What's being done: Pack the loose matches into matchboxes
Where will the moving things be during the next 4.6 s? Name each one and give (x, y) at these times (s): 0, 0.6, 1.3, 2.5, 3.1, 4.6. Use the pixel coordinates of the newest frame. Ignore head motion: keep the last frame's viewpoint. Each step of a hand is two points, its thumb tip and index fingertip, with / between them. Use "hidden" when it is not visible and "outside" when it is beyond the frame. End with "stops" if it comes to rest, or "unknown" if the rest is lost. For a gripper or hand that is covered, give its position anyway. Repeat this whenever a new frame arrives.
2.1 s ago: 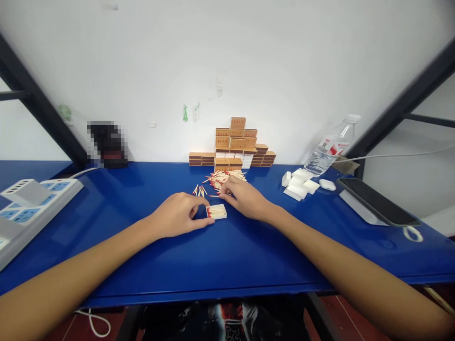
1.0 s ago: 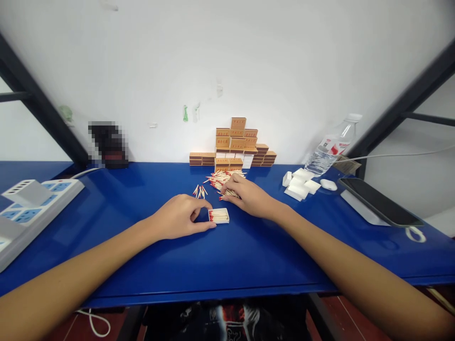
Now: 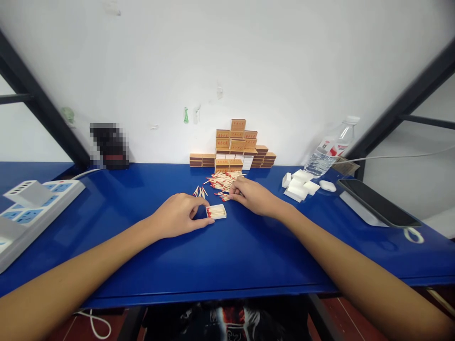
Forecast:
small bunch of red-tipped matches: (227, 197) (225, 199) (223, 207) (217, 210) hidden hidden
right hand: (229, 195)/(232, 197) (229, 196)/(232, 200) (229, 205)/(232, 207) (224, 208)/(224, 211) (224, 206)/(226, 209) (231, 199)/(231, 200)

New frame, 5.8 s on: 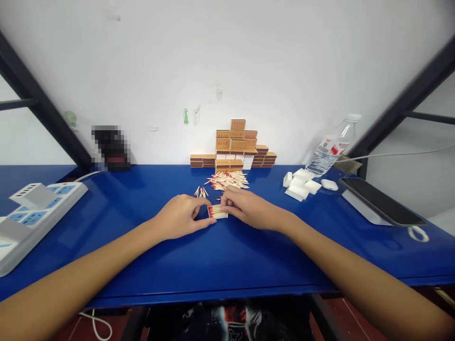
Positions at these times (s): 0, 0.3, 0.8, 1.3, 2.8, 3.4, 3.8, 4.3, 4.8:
left hand: (215, 221)/(212, 210) (215, 221)/(212, 210) (214, 220)/(212, 210) (214, 220)/(212, 210) (215, 221)/(212, 211) (215, 220)/(211, 210) (215, 220)/(212, 211) (216, 214)/(210, 187) (212, 202)/(206, 175)
right hand: (223, 208)/(225, 210) (224, 207)/(225, 209) (224, 206)/(225, 209) (225, 202)/(226, 206) (223, 205)/(224, 208) (224, 207)/(224, 211) (269, 145)/(270, 150) (264, 145)/(272, 149) (267, 137)/(272, 149)

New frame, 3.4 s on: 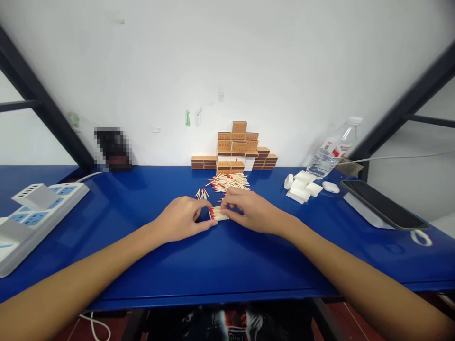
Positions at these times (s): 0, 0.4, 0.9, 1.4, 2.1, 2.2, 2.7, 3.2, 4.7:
white matchbox tray filled with matches: (220, 214) (221, 213) (220, 214) (220, 214) (220, 214) (220, 213) (232, 193) (233, 199) (232, 194)
brown matchbox sleeve: (264, 150) (264, 150) (264, 150) (266, 141) (213, 191) (209, 187) (208, 190) (212, 198) (213, 196)
left hand: (216, 222)/(213, 212) (217, 222)/(213, 213) (217, 216)/(211, 189) (214, 204)/(207, 177) (212, 201)/(209, 184) (210, 198)/(206, 181) (207, 199)/(205, 185) (209, 207)/(209, 192) (208, 207)/(209, 193)
right hand: (225, 209)/(225, 213) (271, 147)/(272, 152) (266, 147)/(274, 151) (269, 139)/(274, 151) (223, 194)/(224, 199) (223, 211)/(223, 200) (239, 201)/(236, 191) (242, 205)/(234, 192) (239, 200)/(236, 190)

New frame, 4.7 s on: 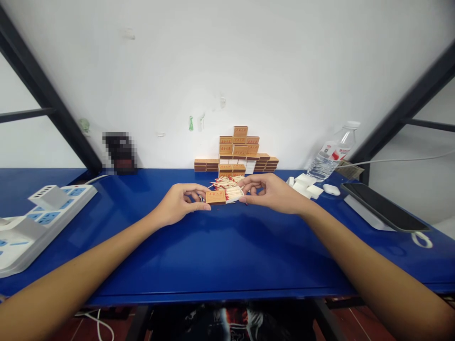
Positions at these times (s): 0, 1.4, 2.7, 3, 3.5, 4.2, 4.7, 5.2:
brown matchbox sleeve: (215, 197) (203, 158) (213, 157) stops
white matchbox tray: hidden hidden hidden hidden hidden (286, 186) (283, 186) (253, 190)
left hand: (211, 208)/(211, 194) (202, 166)/(200, 159) (203, 176)/(201, 177) (205, 192)/(203, 190) (197, 195)/(194, 194) (199, 196)/(196, 194) (197, 195)/(195, 194) (209, 202)/(207, 194)
right hand: (240, 201)/(238, 191) (235, 196)/(231, 193) (283, 172)/(294, 172) (277, 183)/(283, 182) (281, 180)/(287, 179) (282, 176)/(290, 180) (277, 191)/(281, 183) (255, 200)/(248, 185)

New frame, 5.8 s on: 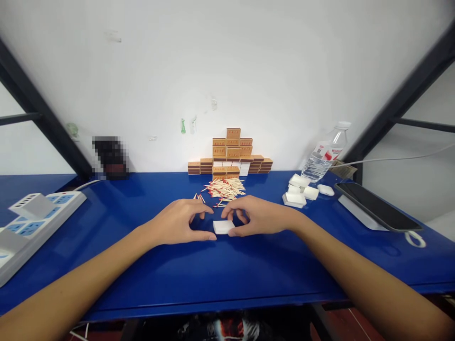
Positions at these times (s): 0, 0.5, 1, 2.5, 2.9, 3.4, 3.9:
white matchbox tray: (223, 227) (220, 223) (223, 229) (202, 194) (219, 226) (214, 216) (217, 217)
left hand: (215, 238)/(215, 215) (215, 232)/(215, 209) (216, 235)/(221, 220) (199, 203)/(193, 195) (213, 235)/(208, 225) (211, 224)/(204, 215) (213, 226)/(206, 218)
right hand: (231, 234)/(224, 223) (229, 215)/(226, 219) (223, 207)/(226, 207) (231, 199)/(237, 203) (230, 203)/(233, 204) (228, 200)/(232, 204) (227, 204)/(229, 207)

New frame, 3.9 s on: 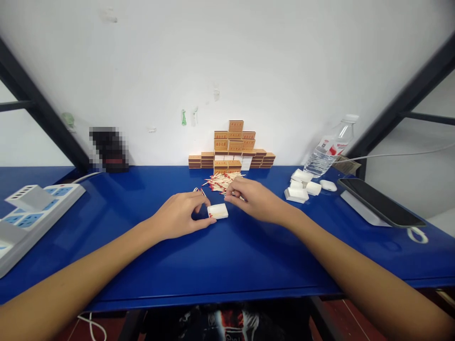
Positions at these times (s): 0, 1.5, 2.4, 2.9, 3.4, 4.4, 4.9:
right hand: (228, 198)/(231, 202) (223, 195)/(225, 199) (240, 198)/(245, 200) (231, 201)/(234, 205) (235, 202)/(240, 204) (222, 203)/(223, 204) (238, 198)/(242, 201)

